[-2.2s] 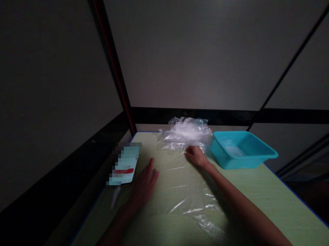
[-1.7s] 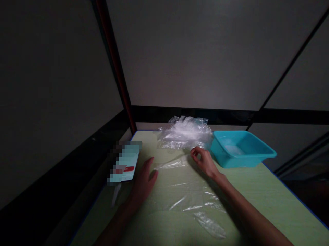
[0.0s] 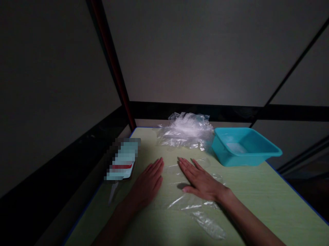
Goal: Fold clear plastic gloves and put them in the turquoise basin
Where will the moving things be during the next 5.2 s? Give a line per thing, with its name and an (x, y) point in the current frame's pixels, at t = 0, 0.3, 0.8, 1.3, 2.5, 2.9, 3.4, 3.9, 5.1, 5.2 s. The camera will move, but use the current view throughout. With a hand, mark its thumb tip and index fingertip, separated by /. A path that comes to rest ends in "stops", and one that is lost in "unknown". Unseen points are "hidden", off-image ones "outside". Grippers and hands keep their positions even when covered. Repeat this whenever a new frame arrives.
left hand: (160, 178)/(166, 163) (176, 180)/(179, 163) (174, 182)/(172, 166) (155, 184)/(156, 168) (150, 181)/(152, 165) (171, 179)/(171, 162) (183, 179)/(179, 164) (163, 182)/(162, 167) (176, 190)/(180, 180) (180, 193)/(180, 179)
right hand: (182, 193)/(178, 163) (182, 192)/(179, 164) (181, 192)/(179, 165) (184, 189)/(181, 162) (195, 172)/(189, 156) (184, 188)/(180, 164) (184, 190)/(181, 165) (183, 190)/(180, 165) (225, 228)/(225, 237) (226, 227)/(225, 236)

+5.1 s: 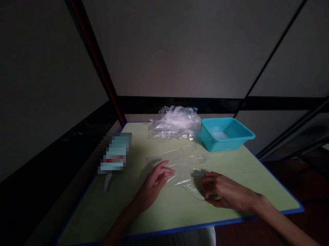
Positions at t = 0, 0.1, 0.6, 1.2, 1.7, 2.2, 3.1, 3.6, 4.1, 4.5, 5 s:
left hand: (167, 175)/(170, 166) (171, 176)/(171, 166) (168, 180)/(172, 176) (176, 197)/(187, 187) (179, 198)/(190, 186) (183, 197)/(190, 181) (187, 208)/(186, 180) (188, 202)/(188, 175) (199, 200)/(194, 173) (192, 191)/(186, 170) (159, 197)/(158, 175)
right hand: (208, 199)/(208, 206) (209, 199)/(209, 206) (199, 169)/(197, 173) (194, 171)/(185, 166) (192, 194)/(184, 169) (195, 180)/(189, 160) (188, 186)/(185, 161) (204, 184)/(202, 160) unknown

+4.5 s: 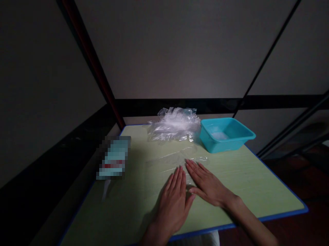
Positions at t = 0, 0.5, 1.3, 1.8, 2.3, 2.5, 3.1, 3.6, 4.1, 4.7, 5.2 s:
clear plastic glove: (176, 169) (176, 170) (174, 172) (172, 173) (171, 177) (171, 179) (174, 182) (175, 178) (176, 176) stops
left hand: (193, 195)/(187, 173) (160, 202)/(158, 180) (154, 210)/(160, 191) (155, 213)/(163, 196) (169, 227)/(178, 210) (182, 236)/(187, 214) (208, 227)/(209, 199) (152, 158)/(157, 153) (155, 160)/(158, 154) (166, 174)/(161, 159) (173, 183)/(165, 165)

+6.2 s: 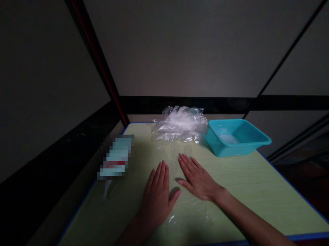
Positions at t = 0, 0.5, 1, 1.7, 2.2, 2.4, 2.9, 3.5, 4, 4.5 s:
left hand: (178, 191)/(170, 168) (174, 192)/(175, 168) (208, 239)/(211, 202) (173, 163)/(186, 164) (167, 154)/(182, 164) (166, 154)/(181, 164) (163, 151)/(180, 163) (163, 151)/(179, 161) (161, 151)/(178, 163) (165, 152)/(181, 165)
right hand: (178, 183)/(178, 160) (191, 165)/(181, 153) (187, 168)/(176, 161) (199, 152)/(185, 148) (190, 167)/(178, 157) (191, 166)/(179, 156) (193, 159)/(181, 151) (192, 161)/(182, 151) (212, 203)/(210, 202) (225, 227)/(224, 231)

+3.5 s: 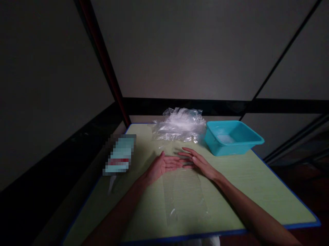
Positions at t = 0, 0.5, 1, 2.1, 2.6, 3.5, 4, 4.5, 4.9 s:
clear plastic glove: (181, 177) (181, 177) (181, 179) (181, 179) (181, 179) (177, 171) (176, 167) stops
left hand: (163, 149)/(178, 159) (162, 149)/(178, 161) (166, 150)/(180, 163) (165, 150)/(180, 162) (165, 150)/(180, 163) (165, 150)/(180, 163) (161, 148)/(179, 157) (157, 151)/(161, 149) (165, 174)/(164, 173)
right hand: (191, 158)/(182, 149) (209, 197)/(207, 197) (220, 218)/(220, 223) (217, 215)/(207, 212) (208, 211)/(203, 212) (190, 170)/(192, 171) (189, 162)/(189, 162) (193, 168)/(194, 170) (195, 173)/(196, 175)

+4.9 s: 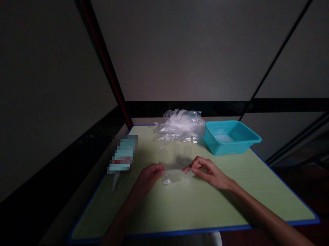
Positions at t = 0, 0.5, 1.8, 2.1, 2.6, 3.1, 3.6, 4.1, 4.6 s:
clear plastic glove: (178, 166) (179, 172) (181, 178) (181, 175) (180, 169) (179, 165) stops
left hand: (166, 172)/(165, 171) (171, 194)/(170, 188) (171, 200)/(178, 200) (172, 184)/(177, 185) (171, 159)/(173, 162) (172, 150)/(172, 154) (169, 148)/(169, 151) (170, 154)/(167, 147) (168, 153)/(166, 145)
right hand: (193, 170)/(194, 172) (202, 196)/(200, 197) (208, 204)/(203, 206) (204, 192)/(199, 192) (194, 163)/(194, 164) (189, 151)/(191, 153) (187, 150)/(189, 151) (185, 154)/(188, 150) (186, 154)/(188, 147)

